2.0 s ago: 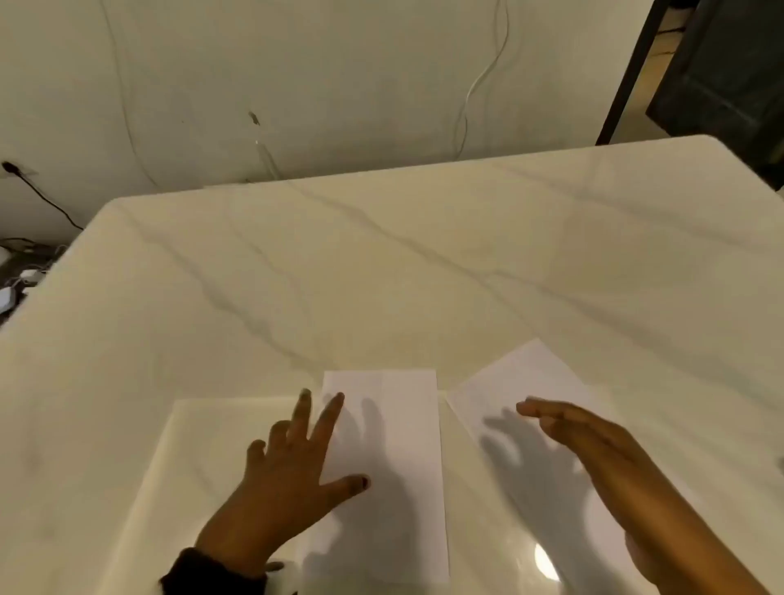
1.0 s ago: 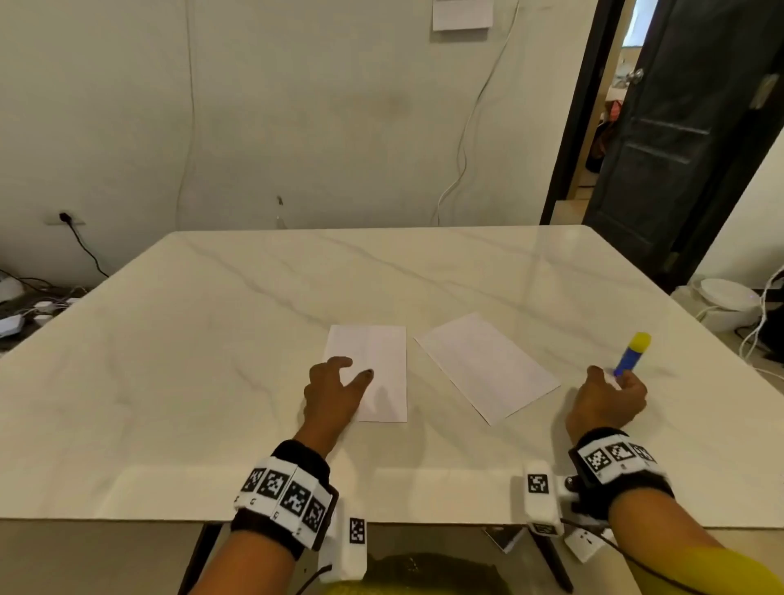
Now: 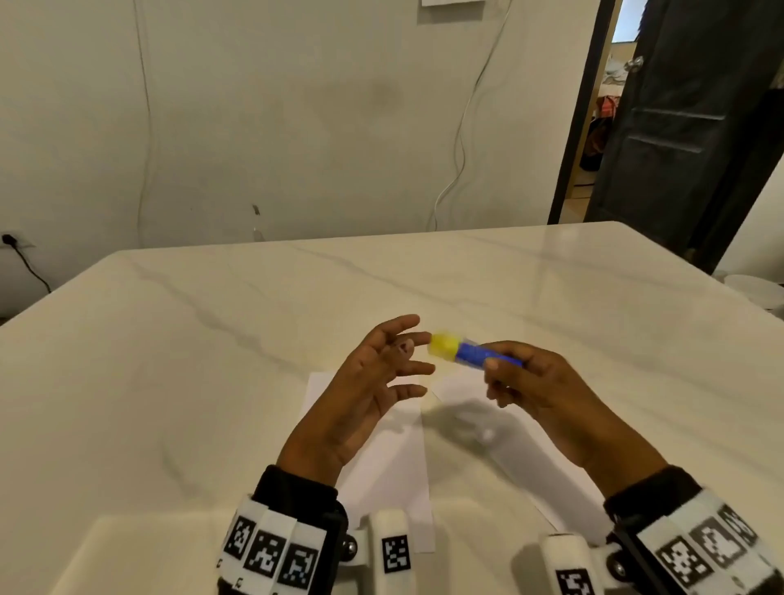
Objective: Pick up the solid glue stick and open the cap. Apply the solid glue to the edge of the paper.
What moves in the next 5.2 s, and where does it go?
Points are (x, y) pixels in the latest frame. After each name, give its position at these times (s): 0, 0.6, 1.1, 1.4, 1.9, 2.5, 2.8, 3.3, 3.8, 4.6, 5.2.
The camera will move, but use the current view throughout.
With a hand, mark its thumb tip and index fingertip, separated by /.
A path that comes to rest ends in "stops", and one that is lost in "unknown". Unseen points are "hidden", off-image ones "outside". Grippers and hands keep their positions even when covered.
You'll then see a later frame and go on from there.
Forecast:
blue glue stick: (485, 357) (461, 374) (451, 384) (450, 391) (449, 396) (482, 360) (491, 404) (461, 514) outside outside outside
yellow glue stick cap: (445, 346) (419, 368) (412, 378) (411, 387) (399, 392) (326, 351) (296, 436) (236, 511) (228, 517) (216, 526) (216, 526)
left hand: (408, 344)/(421, 318) (406, 365)/(417, 363) (404, 357)/(403, 392) (410, 376)/(411, 388) (391, 358)/(390, 410) (323, 349)/(334, 324) (304, 436)/(298, 418) (249, 508)/(244, 491) (301, 522)/(315, 487) outside (373, 588)/outside
right hand: (486, 363)/(471, 358) (464, 376)/(453, 375) (449, 393)/(439, 383) (449, 398)/(438, 383) (449, 404)/(438, 387) (495, 363)/(475, 358) (498, 414)/(481, 401) (475, 534)/(443, 500) outside/(366, 588) outside outside

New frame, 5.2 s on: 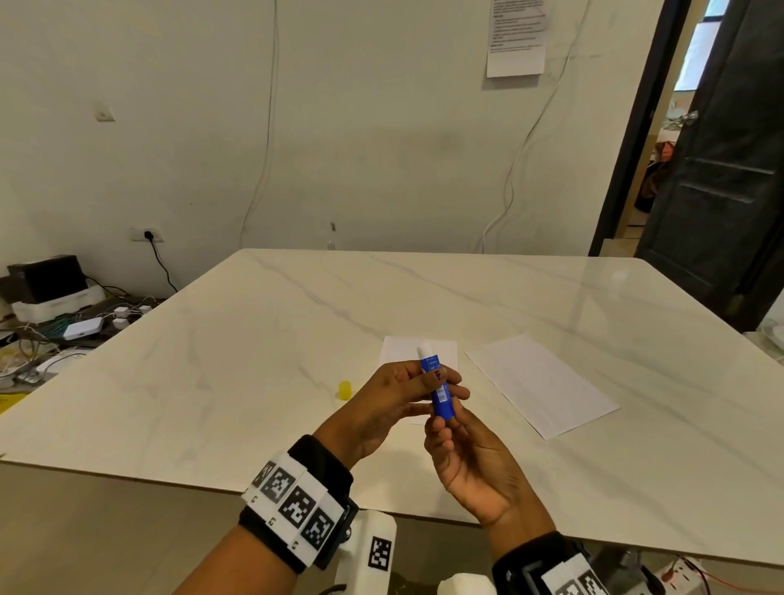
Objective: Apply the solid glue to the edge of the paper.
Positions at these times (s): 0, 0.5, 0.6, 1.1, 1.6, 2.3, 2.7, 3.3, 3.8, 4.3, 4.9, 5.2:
blue glue stick: (437, 385) (435, 380) (438, 379) (435, 378) (438, 379) (448, 382) (448, 379) (452, 378) (508, 388) (546, 398) (538, 391) (488, 405)
white paper with printed text and dark band: (410, 351) (410, 351) (410, 351) (410, 351) (410, 351) (410, 351) (410, 351) (410, 351) (410, 351) (422, 367) (441, 374) (446, 468)
left hand: (440, 368)/(460, 378) (443, 363)/(459, 371) (443, 364)/(460, 373) (442, 359)/(459, 371) (443, 360)/(462, 373) (452, 368)/(469, 380) (455, 366)/(469, 377) (459, 365)/(470, 374) (461, 366)/(442, 365) (468, 425)/(435, 374) (418, 331)/(435, 335) (409, 406)/(419, 421)
right hand: (452, 413)/(422, 403) (451, 401)/(421, 405) (450, 386)/(423, 413) (449, 407)/(416, 405) (458, 411)/(421, 392) (467, 415)/(431, 396) (464, 404)/(431, 389) (468, 404)/(435, 387) (532, 411)/(493, 390) (570, 420)/(529, 397) (547, 397)/(520, 387) (494, 408)/(471, 409)

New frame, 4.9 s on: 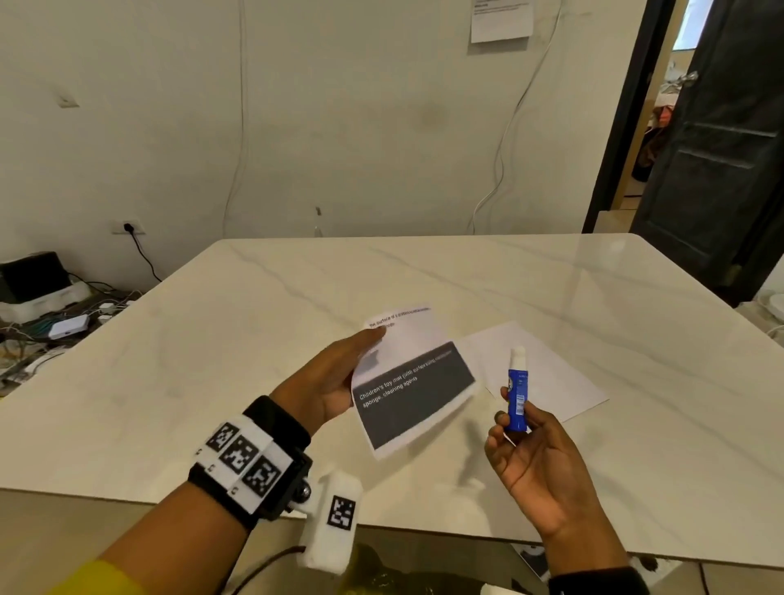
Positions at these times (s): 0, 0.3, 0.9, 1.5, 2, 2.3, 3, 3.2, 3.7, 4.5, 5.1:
blue glue stick: (517, 394) (467, 406) (433, 391) (399, 378) (370, 398) (363, 404) (356, 406) (359, 403) (371, 395) (397, 378) (427, 357)
white paper with printed text and dark band: (410, 380) (415, 485) (410, 474) (408, 444) (411, 439) (411, 439) (411, 439) (411, 439) (418, 437) (422, 439) (430, 436)
left hand: (388, 331)/(407, 335) (383, 410)/(395, 425) (343, 441)/(343, 435) (346, 438)/(332, 432) (346, 435)/(332, 431) (343, 436)/(333, 431) (340, 437)/(331, 432) (340, 437)/(331, 432) (352, 431)/(342, 425) (361, 427)/(341, 430) (362, 429)/(340, 431)
right hand: (525, 401)/(499, 388) (473, 409)/(449, 410) (437, 395)/(431, 394) (406, 371)/(398, 374) (366, 389)/(366, 400) (351, 399)/(365, 406) (345, 402)/(361, 404) (348, 401)/(364, 403) (361, 393)/(374, 395) (389, 376)/(399, 377) (421, 353)/(429, 356)

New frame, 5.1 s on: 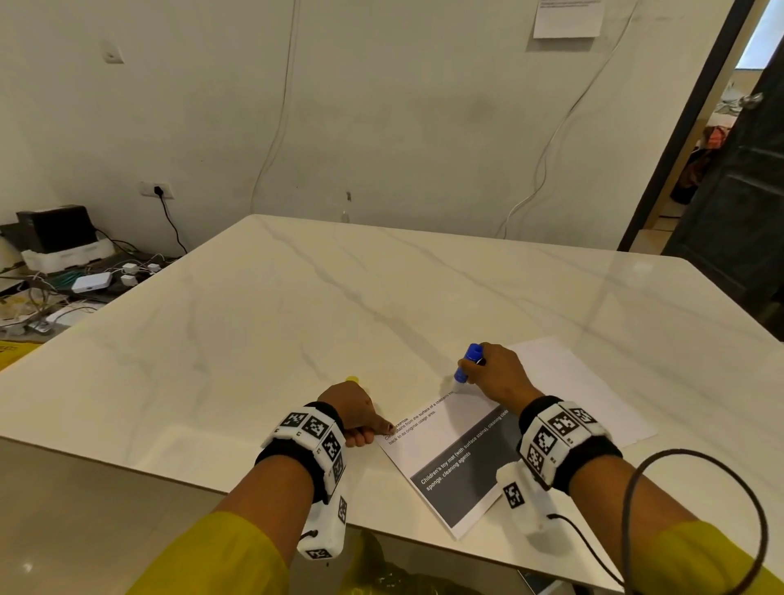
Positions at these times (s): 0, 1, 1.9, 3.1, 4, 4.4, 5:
blue glue stick: (467, 366) (485, 352) (501, 355) (545, 389) (579, 404) (483, 488) (472, 503)
right hand: (462, 360)/(469, 364) (481, 349)/(488, 351) (496, 351)/(504, 359) (541, 384)/(549, 386) (573, 401)/(581, 403) (472, 490)/(478, 495) (460, 503)/(462, 498)

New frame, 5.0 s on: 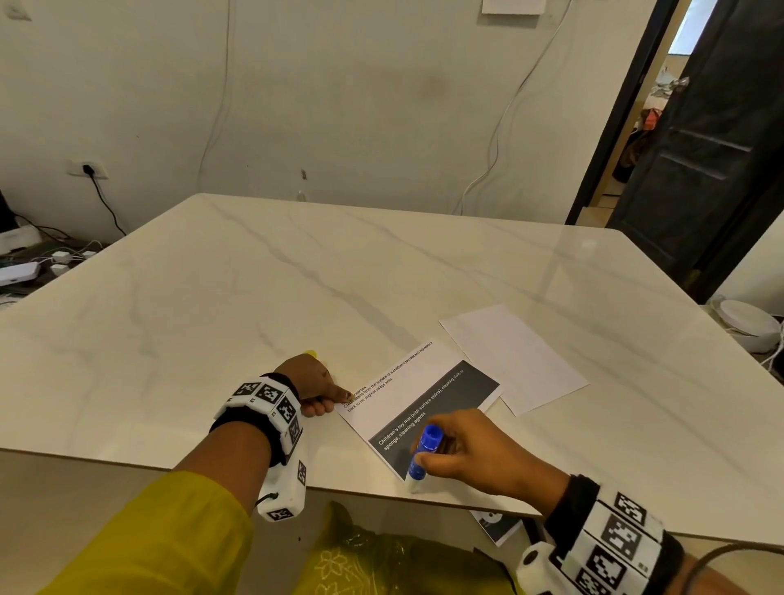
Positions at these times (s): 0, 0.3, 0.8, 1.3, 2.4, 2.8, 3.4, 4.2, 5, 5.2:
blue glue stick: (424, 454) (436, 440) (454, 422) (470, 409) (504, 374) (513, 364) (467, 351) (357, 386) (361, 398) (374, 400)
right hand: (413, 454)/(415, 451) (424, 440)/(431, 436) (447, 420)/(451, 417) (461, 404)/(468, 403) (499, 371)/(506, 369) (507, 363)/(515, 362) (461, 348)/(459, 356) (349, 385)/(352, 380) (350, 401)/(358, 386) (362, 402)/(367, 387)

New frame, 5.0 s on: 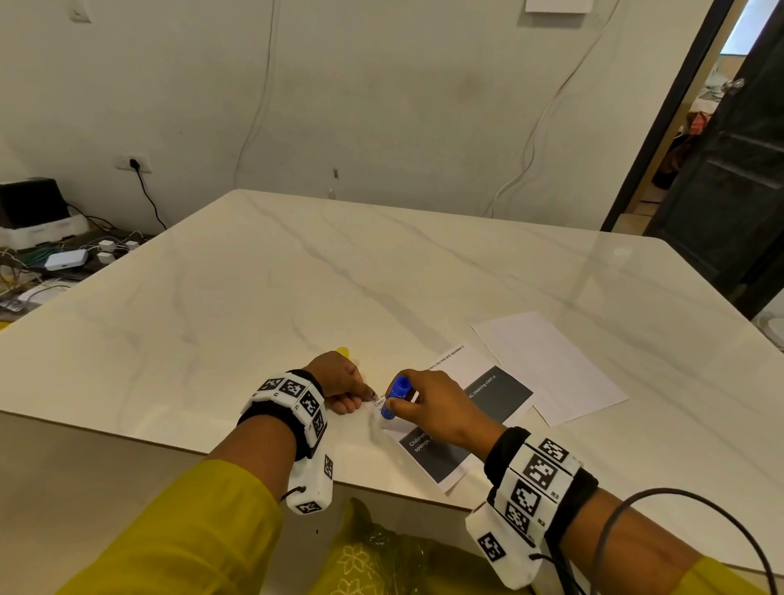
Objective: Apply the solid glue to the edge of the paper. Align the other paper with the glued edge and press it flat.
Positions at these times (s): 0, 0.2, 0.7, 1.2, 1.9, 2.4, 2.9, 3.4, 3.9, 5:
blue glue stick: (394, 399) (407, 401) (433, 429) (458, 455) (576, 424) (692, 433) (689, 429) (691, 436) stops
white paper with printed text and dark band: (453, 412) (453, 412) (453, 412) (453, 412) (454, 411) (460, 415) (459, 412) (456, 406) (420, 371) (456, 394)
white paper sheet: (550, 366) (550, 366) (550, 366) (550, 366) (550, 366) (550, 366) (550, 366) (550, 366) (545, 361) (494, 296)
left hand: (374, 395)/(361, 394) (375, 396)/(361, 393) (376, 399)/(360, 393) (375, 400)/(359, 394) (373, 387)/(362, 395) (396, 389)/(372, 396) (379, 391)/(388, 387) (377, 385)/(385, 383) (352, 382)/(356, 376) (435, 306)/(434, 336)
right hand: (384, 400)/(391, 386) (396, 402)/(400, 387) (420, 428)/(424, 414) (445, 455)/(445, 436) (576, 425)/(566, 414) (671, 438)/(692, 424) (663, 442)/(694, 432) (574, 417)/(580, 412) (540, 402)/(541, 373) (510, 343)/(508, 337)

